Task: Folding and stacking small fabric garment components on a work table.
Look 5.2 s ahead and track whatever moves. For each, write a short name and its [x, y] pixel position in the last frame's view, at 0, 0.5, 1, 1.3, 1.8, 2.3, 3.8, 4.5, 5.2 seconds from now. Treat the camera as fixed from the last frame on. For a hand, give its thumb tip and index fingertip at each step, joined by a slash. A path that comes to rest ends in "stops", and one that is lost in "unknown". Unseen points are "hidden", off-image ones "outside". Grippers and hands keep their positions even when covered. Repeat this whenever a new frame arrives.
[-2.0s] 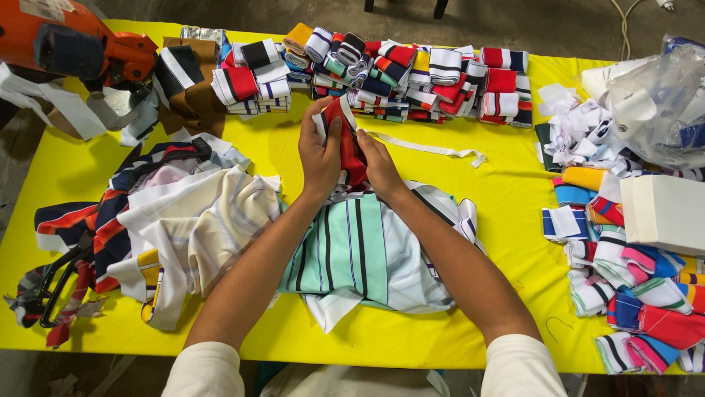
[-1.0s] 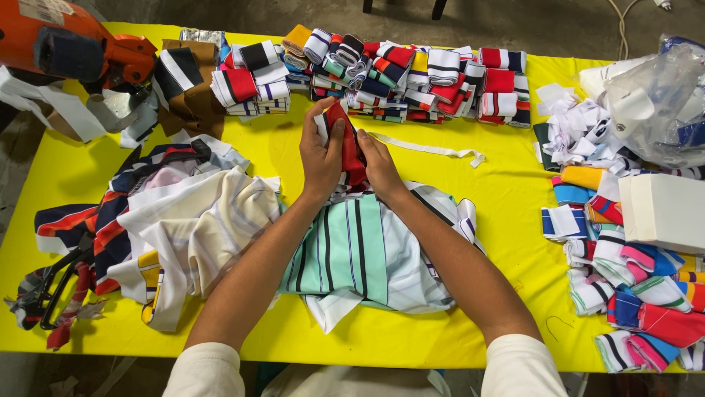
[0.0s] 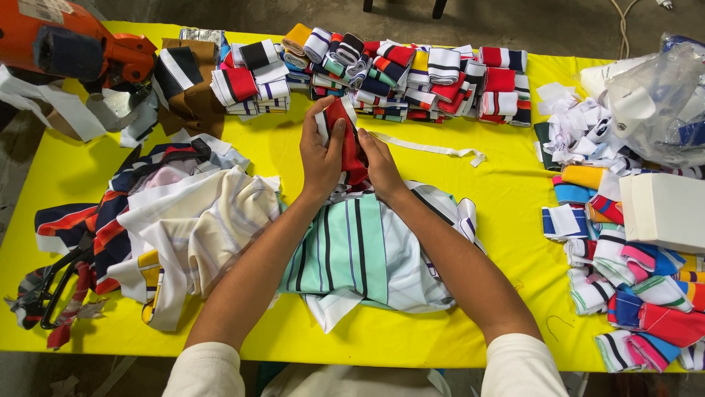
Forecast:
left hand: [337, 122]/[327, 99] [342, 124]/[334, 100] [335, 119]/[337, 109] [338, 119]/[333, 107] [341, 121]/[323, 97] [345, 125]/[326, 100] stops
right hand: [366, 136]/[348, 138] [369, 135]/[354, 131] [363, 127]/[351, 151] [361, 129]/[347, 150] [362, 129]/[347, 153] [365, 132]/[346, 144] [369, 130]/[349, 140] stops

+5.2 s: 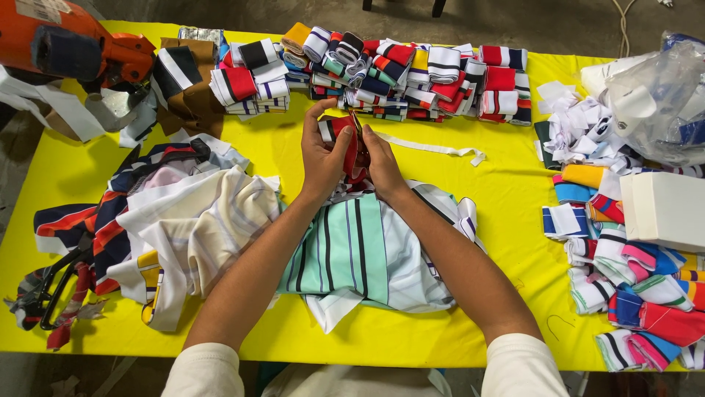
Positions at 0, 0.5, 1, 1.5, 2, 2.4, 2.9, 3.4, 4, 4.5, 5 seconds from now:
red fabric strip with black and white stripes: [349, 149] [346, 148] [309, 148] [331, 154] [335, 156] [340, 158] [341, 158] [342, 159] [397, 111] [348, 103] [265, 105]
red and black thread snips: [361, 141] [363, 140] [374, 154] [383, 165] [383, 165] [383, 165] [383, 165] [383, 165] [383, 165] [383, 165] [408, 148]
long white fabric offcut: [433, 148] [433, 148] [433, 148] [412, 140] [489, 100] [444, 158] [494, 126] [562, 100] hidden hidden hidden
small crumpled white fabric trimming: hidden hidden [345, 139] [345, 139] [462, 133] [438, 161] [493, 130] [567, 100] hidden hidden hidden
left hand: [349, 128]/[331, 102] [345, 131]/[328, 102] [287, 98]/[279, 80] [326, 118]/[323, 103] [337, 126]/[335, 114] [333, 128]/[337, 121] [334, 130]/[338, 124] [342, 125]/[345, 109] [381, 131]/[393, 99] [326, 99]/[339, 110] [215, 39]/[233, 50]
right hand: [369, 132]/[350, 136] [372, 124]/[353, 145] [356, 149]/[364, 163] [395, 133]/[392, 137] [518, 74]/[514, 70] [443, 164]/[457, 144] [504, 131]/[499, 118] [539, 111]/[557, 95] [408, 106]/[394, 121] [441, 109]/[438, 107] [417, 158]/[417, 154]

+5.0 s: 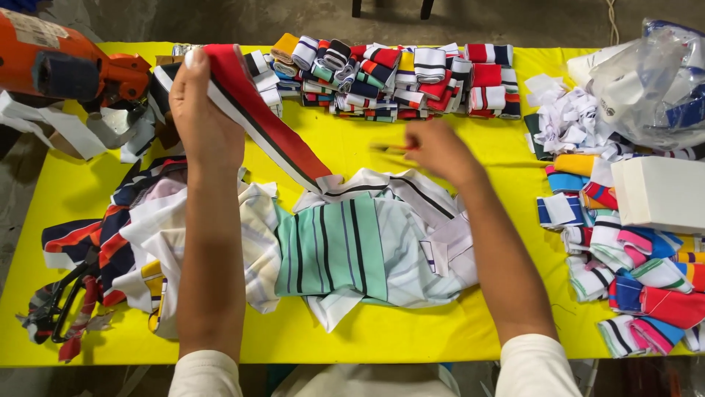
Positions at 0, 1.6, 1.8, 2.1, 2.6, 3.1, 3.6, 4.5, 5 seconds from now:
red fabric strip with black and white stripes: [253, 114] [295, 120] [295, 123] [313, 127] [386, 100] [389, 135] [389, 147] [395, 120] [380, 122]
red and black thread snips: [399, 148] [667, 173] [669, 184] [673, 205] [684, 264] stops
left hand: [202, 54]/[220, 63] [295, 85]/[297, 86] [295, 86]/[295, 94] [317, 108]/[318, 106] [398, 83]/[395, 64] [378, 121]/[383, 169] [390, 131]/[403, 115] [394, 123]/[390, 115] [372, 124]/[386, 102]
right hand: [408, 157]/[407, 153] [667, 195]/[674, 194] outside [667, 205]/[676, 231] [364, 171]/[376, 182] [394, 121]/[382, 115] [424, 94]/[401, 126] [402, 103]/[403, 98] [385, 119]/[379, 103]

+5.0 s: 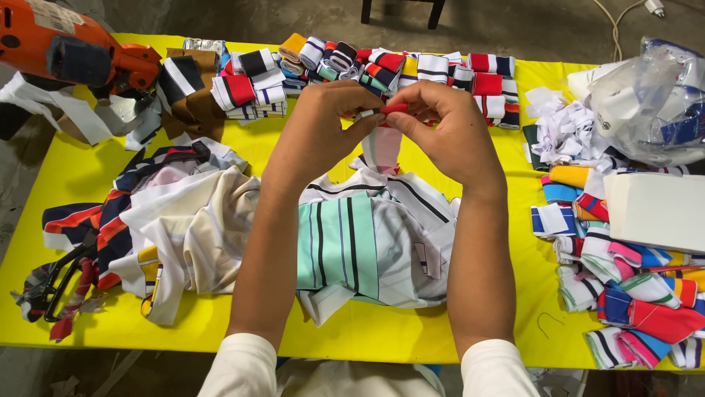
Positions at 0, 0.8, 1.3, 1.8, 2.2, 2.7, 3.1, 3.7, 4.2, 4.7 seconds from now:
red fabric strip with black and white stripes: [386, 119] [391, 115] [390, 101] [397, 114] [398, 111] [392, 105] [393, 106] [390, 117] [394, 104] [394, 96]
left hand: [378, 121]/[393, 100] [378, 112]/[388, 100] [387, 106]/[378, 106] [366, 106]/[391, 105] [397, 105]/[395, 82] [382, 105]/[384, 97] [377, 106]/[385, 97] [354, 113]/[386, 104] [389, 104]/[379, 108] [391, 103]/[386, 91]
right hand: [391, 116]/[386, 102] [398, 115]/[392, 101] [397, 109]/[395, 88] [430, 104]/[410, 93] [410, 99]/[413, 90] [400, 104]/[393, 95] [402, 107]/[395, 91] [419, 89]/[402, 93] [406, 89]/[410, 71] [403, 93]/[402, 79]

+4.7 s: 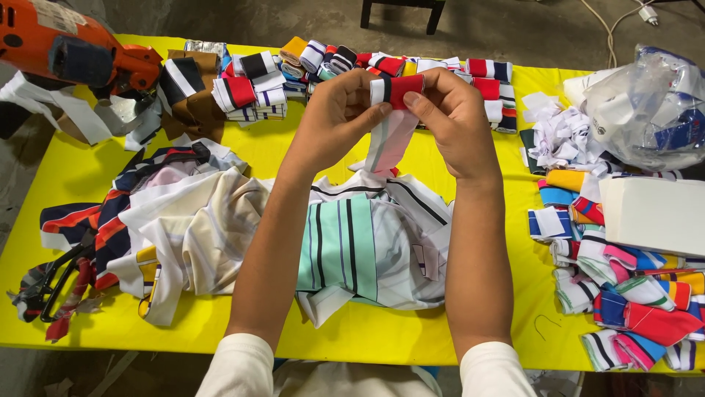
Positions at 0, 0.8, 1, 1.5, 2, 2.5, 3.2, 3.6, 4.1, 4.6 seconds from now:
red fabric strip with black and white stripes: [397, 99] [394, 117] [396, 117] [392, 100] [393, 97] [399, 111] [396, 110] [395, 103] [398, 99] [399, 97]
left hand: [393, 106]/[389, 94] [364, 112]/[393, 105] [371, 107]/[396, 98] [389, 102]/[388, 90] [388, 101]/[385, 91] [376, 109]/[390, 101] [392, 99]/[393, 94] [390, 99]/[390, 90] [392, 101]/[390, 92] [390, 106]/[390, 89]
right hand: [405, 96]/[404, 82] [428, 95]/[407, 95] [406, 107]/[407, 94] [399, 103]/[399, 86] [401, 100]/[399, 83] [413, 99]/[409, 90] [405, 100]/[410, 89] stops

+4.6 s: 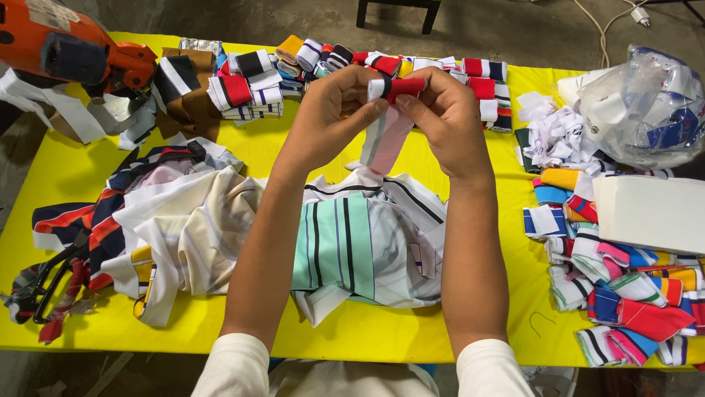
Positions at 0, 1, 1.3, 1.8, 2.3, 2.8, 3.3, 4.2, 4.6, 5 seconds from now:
red fabric strip with black and white stripes: [395, 96] [393, 96] [394, 95] [330, 61] [258, 49] [380, 98] [393, 98] [391, 118] [395, 117] [393, 110]
left hand: [387, 105]/[387, 88] [387, 88]/[386, 85] [387, 92]/[390, 86] [304, 47]/[305, 42] [210, 35]/[211, 22] [372, 90]/[377, 79] [386, 93]/[391, 83] [367, 113]/[388, 101] [374, 106]/[390, 101] [354, 103]/[386, 91]
right hand: [398, 97]/[394, 86] [402, 84]/[413, 52] [391, 91]/[395, 43] [348, 140]/[339, 131] [374, 147]/[372, 144] [406, 108]/[390, 82] [396, 104]/[403, 94] [416, 110]/[411, 99] [420, 106]/[413, 97] [422, 102]/[418, 96]

